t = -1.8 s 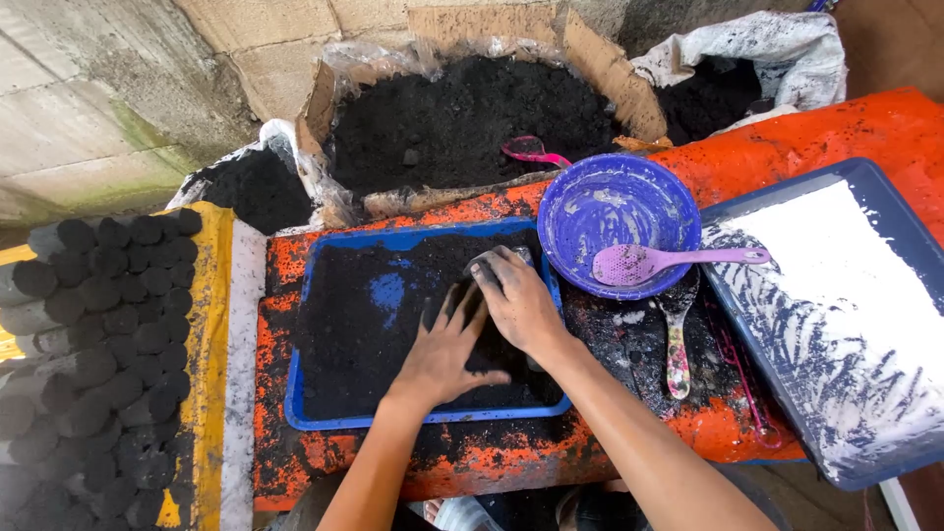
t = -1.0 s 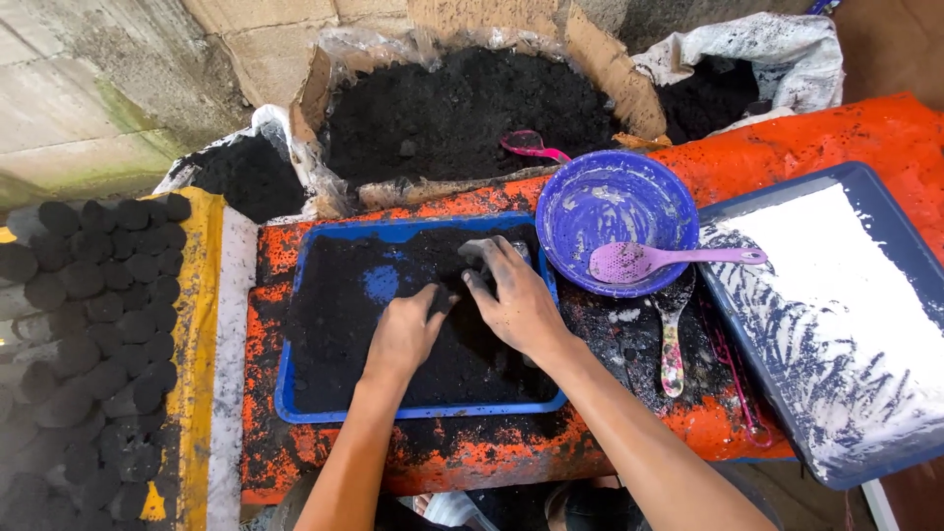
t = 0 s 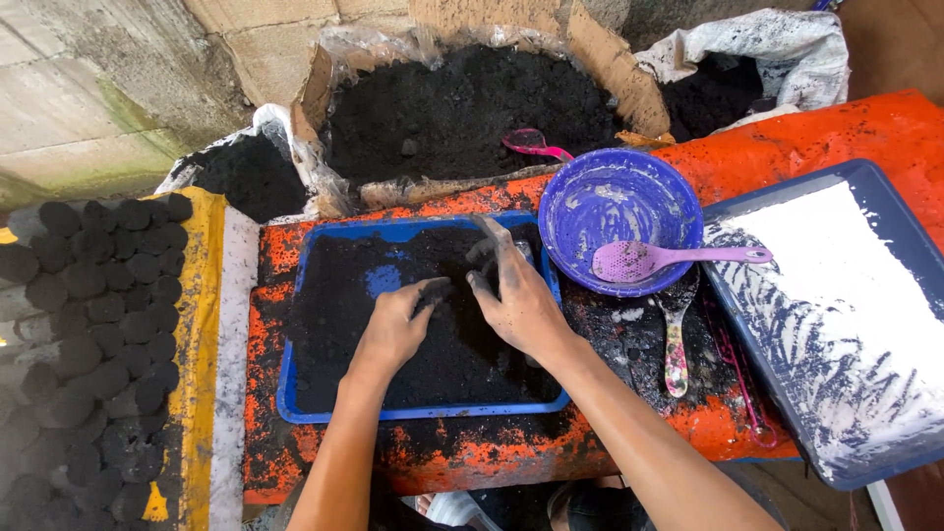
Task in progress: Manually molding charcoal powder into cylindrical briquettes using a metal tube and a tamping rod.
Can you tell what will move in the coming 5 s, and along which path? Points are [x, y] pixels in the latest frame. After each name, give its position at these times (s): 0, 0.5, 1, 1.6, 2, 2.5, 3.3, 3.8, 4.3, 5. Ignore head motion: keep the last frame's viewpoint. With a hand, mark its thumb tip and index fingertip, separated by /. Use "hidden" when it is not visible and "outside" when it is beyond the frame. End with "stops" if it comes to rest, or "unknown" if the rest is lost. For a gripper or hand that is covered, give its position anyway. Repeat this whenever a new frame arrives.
left hand: [438, 305]/[445, 289] [438, 288]/[413, 272] [483, 327]/[491, 299] [391, 278]/[395, 291] [412, 293]/[413, 286] [541, 370]/[495, 291] [401, 286]/[393, 280] [454, 309]/[448, 298] [548, 374]/[509, 299] [464, 290]/[446, 320]
right hand: [471, 279]/[477, 215] [471, 280]/[474, 221] [471, 285]/[470, 225] [467, 282]/[484, 233] [472, 282]/[484, 232] [475, 268]/[496, 225] [489, 268]/[486, 248] [490, 274]/[491, 242] [486, 280]/[486, 251] [483, 284]/[481, 251]

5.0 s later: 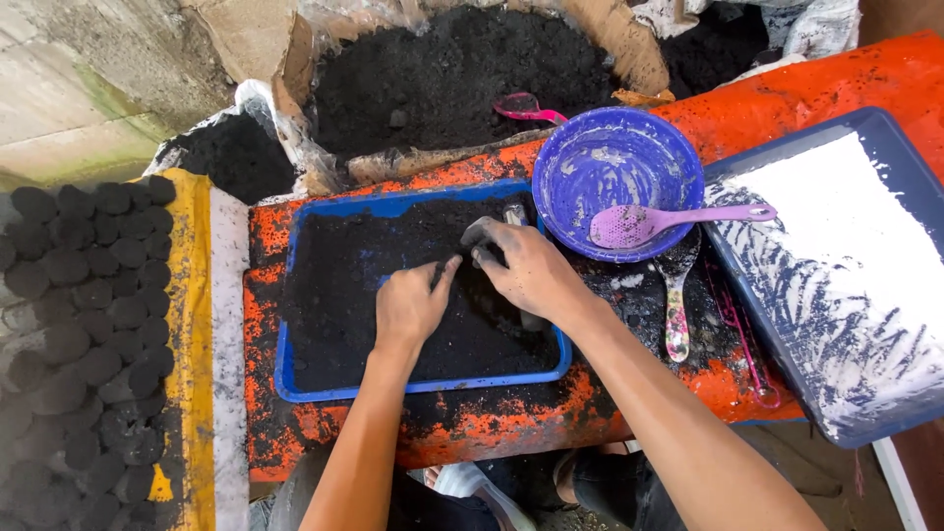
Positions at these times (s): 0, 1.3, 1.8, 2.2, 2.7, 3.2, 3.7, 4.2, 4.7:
left hand: [455, 265]/[438, 297] [488, 359]/[454, 265] [487, 356]/[460, 270] [496, 345]/[458, 271] [485, 358]/[454, 276] [469, 356]/[448, 285] [479, 353]/[447, 263] [492, 343]/[452, 259] [431, 275]/[431, 265]
right hand: [471, 257]/[468, 223] [475, 267]/[469, 229] [463, 272]/[458, 240] [454, 271]/[446, 245] [452, 275]/[449, 248] [451, 281]/[445, 254] [457, 281]/[446, 256] [443, 280]/[436, 258] [458, 276]/[454, 252]

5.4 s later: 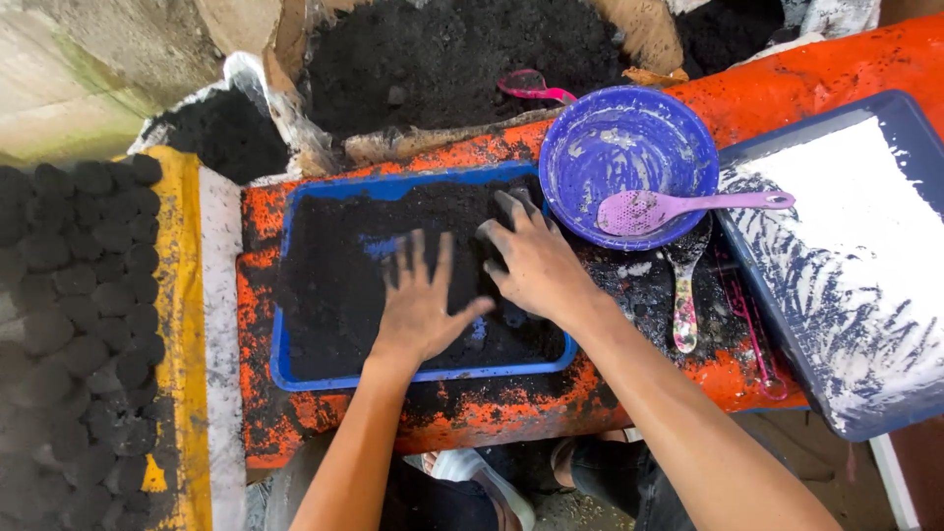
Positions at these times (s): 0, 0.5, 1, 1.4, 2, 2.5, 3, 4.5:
metal tube mold: [519, 208] [518, 209] [521, 217] [519, 233] [418, 278] [389, 272] [392, 286] [359, 276]
dark tamping rod: hidden [525, 250] [529, 251] [570, 234] [476, 274] [475, 250] [482, 237] [411, 210]
left hand: [495, 297]/[448, 237] [468, 270]/[451, 260] [449, 316]/[431, 324] [455, 321]/[442, 266] [452, 295]/[418, 249] [397, 297]/[384, 252] [409, 302]/[399, 280] [377, 276]/[356, 256]
right hand: [482, 271]/[480, 226] [509, 307]/[525, 242] [527, 304]/[511, 252] [553, 266]/[593, 197] [476, 286]/[486, 240] [526, 200]/[546, 211] [545, 236]/[551, 195] [427, 336]/[407, 290]

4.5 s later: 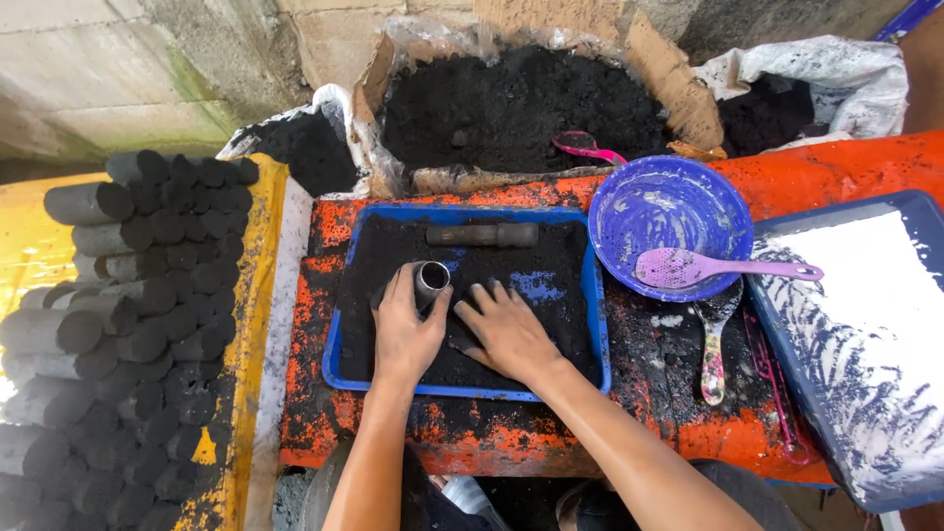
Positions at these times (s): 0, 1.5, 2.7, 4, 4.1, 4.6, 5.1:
metal tube mold: [431, 286] [472, 295] [466, 296] [444, 292] [447, 291] [450, 294] [455, 292]
left hand: [447, 288]/[430, 269] [487, 315]/[475, 294] [486, 307]/[465, 281] [460, 310]/[452, 287] [465, 312]/[450, 287] [477, 308]/[464, 292] [482, 306]/[460, 281]
right hand: [471, 353]/[459, 308] [501, 273]/[502, 249] [530, 245]/[528, 246] [520, 387]/[514, 366] [531, 379]/[527, 350] [503, 370]/[516, 360] [520, 313]/[520, 320]

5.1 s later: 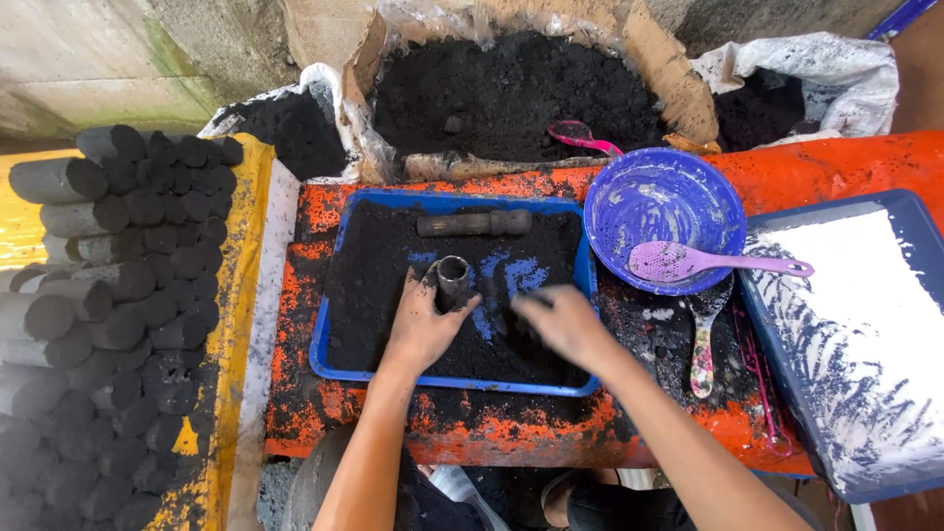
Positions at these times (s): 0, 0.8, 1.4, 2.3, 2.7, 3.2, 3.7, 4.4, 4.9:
metal tube mold: [453, 280] [451, 277] [479, 287] [470, 287] [469, 285] [475, 287] [480, 289] [472, 296] [471, 303]
left hand: [481, 295]/[457, 268] [472, 293]/[448, 263] [496, 295]/[479, 268] [489, 298]/[479, 275] [495, 300]/[485, 285] [498, 295]/[476, 269] [490, 300]/[479, 267] [483, 313]/[479, 280] [495, 317]/[475, 277]
right hand: [518, 302]/[517, 310] [508, 291]/[518, 252] [503, 327]/[486, 286] [496, 334]/[504, 291] [493, 376]/[502, 357] [534, 292]/[528, 302] [511, 238]/[495, 233] [485, 311]/[482, 302] [471, 313]/[472, 308]

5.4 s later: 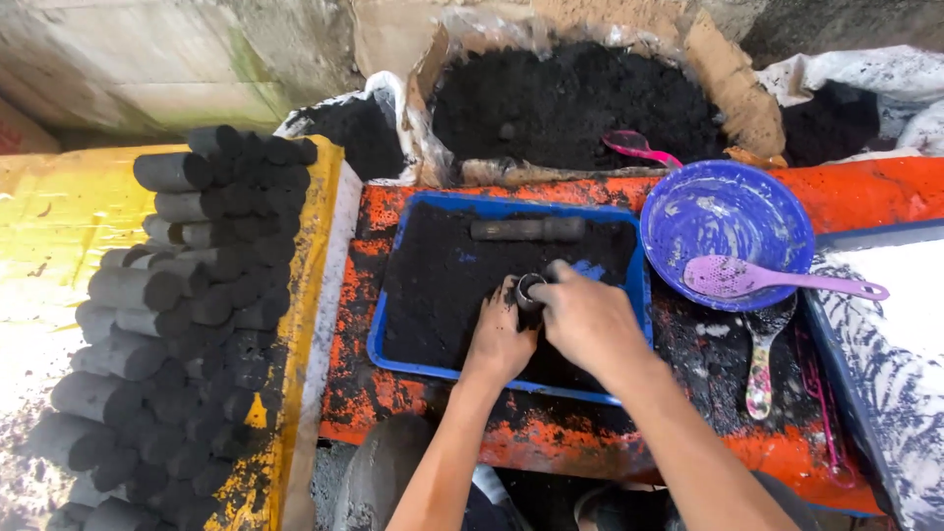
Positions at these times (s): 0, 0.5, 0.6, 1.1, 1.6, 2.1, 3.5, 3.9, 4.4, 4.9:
metal tube mold: [529, 299] [523, 294] [527, 296] [522, 297] [541, 305] [523, 297] [567, 309] [564, 320] [568, 328] [560, 323]
dark tamping rod: [527, 230] [527, 230] [527, 230] [527, 230] [527, 230] [527, 230] [624, 251] [612, 288] [588, 311] [557, 305]
left hand: [540, 311]/[524, 280] [537, 302]/[529, 292] [540, 307]/[531, 292] [532, 313]/[516, 281] [552, 308]/[529, 286] [545, 307]/[528, 278] [585, 328]/[560, 299] [579, 337]/[563, 321] [572, 353]/[555, 311] [571, 350]/[548, 318]
right hand: [547, 315]/[541, 316] [563, 315]/[529, 302] [565, 315]/[533, 305] [541, 307]/[521, 298] [565, 317]/[549, 314] [546, 313]/[528, 300] [646, 253]/[658, 223] [634, 302]/[649, 273] [605, 311]/[629, 303] [564, 302]/[578, 292]

